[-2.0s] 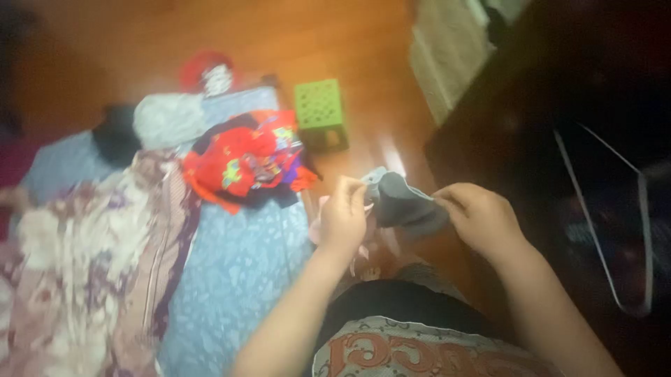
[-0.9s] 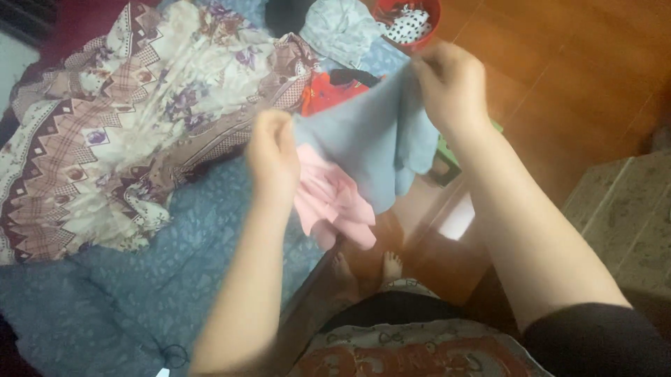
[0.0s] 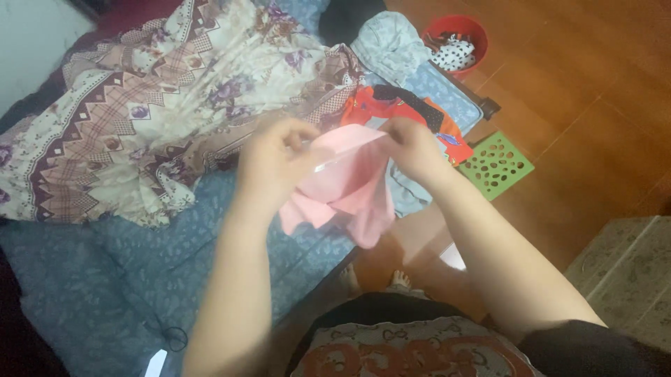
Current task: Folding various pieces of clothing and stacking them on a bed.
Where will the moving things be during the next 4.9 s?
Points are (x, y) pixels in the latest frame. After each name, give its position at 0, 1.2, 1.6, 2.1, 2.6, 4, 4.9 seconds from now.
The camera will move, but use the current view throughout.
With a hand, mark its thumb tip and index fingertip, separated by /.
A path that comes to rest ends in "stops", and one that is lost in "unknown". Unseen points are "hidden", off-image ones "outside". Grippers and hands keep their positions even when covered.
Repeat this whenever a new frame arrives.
pink shirt: (344, 186) (351, 184) (331, 202) (320, 179) (354, 191) (360, 163) (366, 196)
left hand: (327, 158)/(316, 139) (290, 161)/(285, 163) (257, 182)/(267, 161) (262, 158)/(262, 141) (284, 170)/(278, 146) (310, 145)/(303, 154) (362, 168)/(358, 133)
right hand: (379, 141)/(381, 138) (400, 139)/(395, 120) (388, 179)/(372, 148) (383, 168)/(373, 157) (411, 159)/(385, 148) (394, 128)/(415, 140) (377, 171)/(357, 147)

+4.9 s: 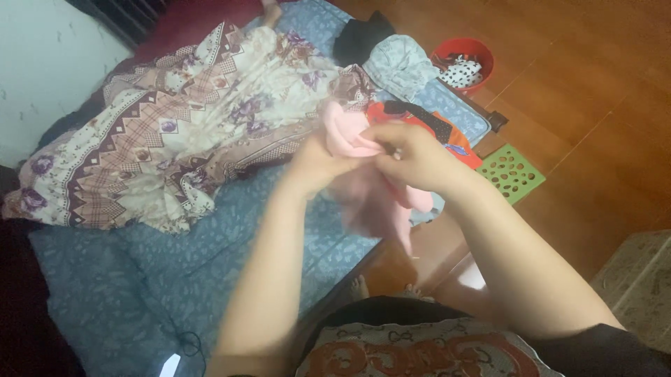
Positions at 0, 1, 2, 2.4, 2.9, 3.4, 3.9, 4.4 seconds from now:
pink shirt: (372, 183) (330, 147) (237, 141) (248, 158) (199, 146) (261, 189) (263, 200) (270, 201)
left hand: (369, 158)/(365, 128) (311, 140)/(297, 110) (206, 166)/(188, 149) (215, 183)/(212, 183) (163, 165)/(159, 167) (277, 253)/(271, 244) (294, 251)/(296, 244) (297, 251)/(292, 247)
right hand: (382, 160)/(363, 139) (376, 181)/(381, 172) (326, 112)/(324, 110) (312, 132)/(309, 132) (257, 113)/(255, 109) (316, 188)/(314, 187) (299, 232)/(290, 230) (308, 238)/(303, 237)

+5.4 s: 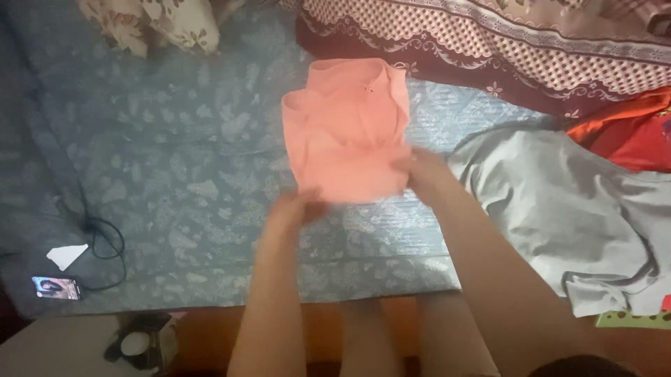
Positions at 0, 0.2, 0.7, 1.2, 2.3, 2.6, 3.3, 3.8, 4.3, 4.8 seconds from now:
pink shirt: (348, 134) (346, 109) (351, 101) (352, 129) stops
light blue-grey T-shirt with bear print: (566, 215) (566, 215) (566, 215) (563, 222) outside hidden hidden hidden hidden hidden
left hand: (316, 189)/(319, 194) (297, 121)/(300, 116) (356, 151)/(339, 117) (467, 199)/(459, 173) outside outside outside unknown
right hand: (396, 161)/(391, 152) (404, 104)/(425, 77) (395, 157)/(407, 120) (639, 180)/outside outside unknown

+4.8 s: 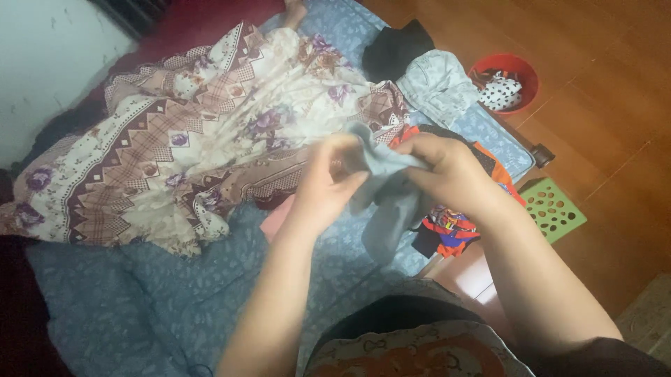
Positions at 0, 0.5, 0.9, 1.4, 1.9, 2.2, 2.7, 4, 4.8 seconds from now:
light blue-grey T-shirt with bear print: (386, 194) (396, 199) (372, 170) (353, 161) (339, 163) (352, 146) (336, 156) (383, 176) (325, 115)
left hand: (366, 178)/(355, 141) (369, 169)/(374, 157) (339, 127)/(336, 118) (298, 115)/(296, 105) (278, 122)/(273, 110) (274, 147)/(271, 135) (275, 138)/(275, 130) (347, 186)/(353, 174) (303, 163)/(299, 152)
right hand: (408, 173)/(395, 157) (407, 166)/(397, 151) (416, 173)/(437, 161) (434, 168)/(441, 174) (419, 151)/(427, 149) (468, 102)/(480, 98) (437, 118)/(439, 104) (427, 126)/(415, 139) (349, 143)/(347, 134)

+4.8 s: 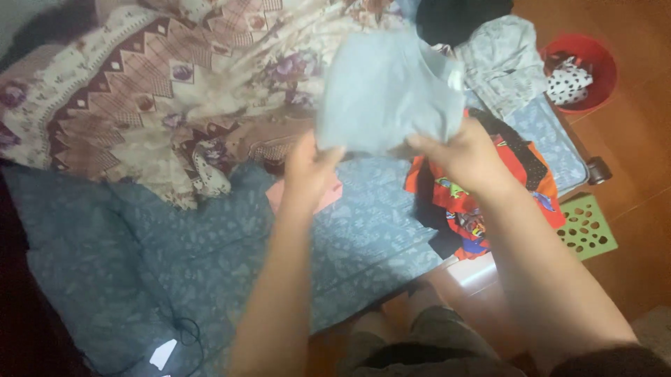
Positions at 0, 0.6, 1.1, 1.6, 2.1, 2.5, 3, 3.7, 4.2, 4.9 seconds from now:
light blue-grey T-shirt with bear print: (388, 92) (377, 197) (373, 192) (375, 196) (370, 179) (376, 189) (371, 167) (373, 172) (358, 182) (303, 186)
left hand: (342, 150)/(340, 133) (370, 261)/(368, 253) (372, 254)/(359, 243) (365, 243)/(359, 251) (353, 209)/(344, 204) (353, 207)/(351, 208) (355, 177)/(342, 175) (351, 174)/(338, 176) (341, 191)/(336, 186) (306, 204)/(293, 189)
right hand: (415, 141)/(413, 126) (403, 252)/(400, 249) (400, 242)/(402, 241) (401, 238)/(401, 245) (387, 204)/(397, 192) (391, 214)/(392, 219) (388, 176)/(393, 158) (393, 187)/(397, 165) (387, 180)/(392, 181) (328, 184)/(326, 177)

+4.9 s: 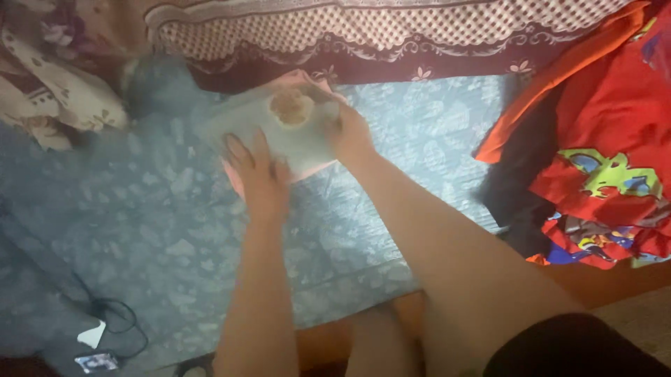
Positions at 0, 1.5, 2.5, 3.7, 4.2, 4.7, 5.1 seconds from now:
light blue-grey T-shirt with bear print: (278, 128) (285, 190) stops
red cartoon-print shirt: (619, 141) outside outside outside outside outside hidden
left hand: (283, 161)/(257, 132) outside unknown
right hand: (328, 122)/(323, 104) outside unknown

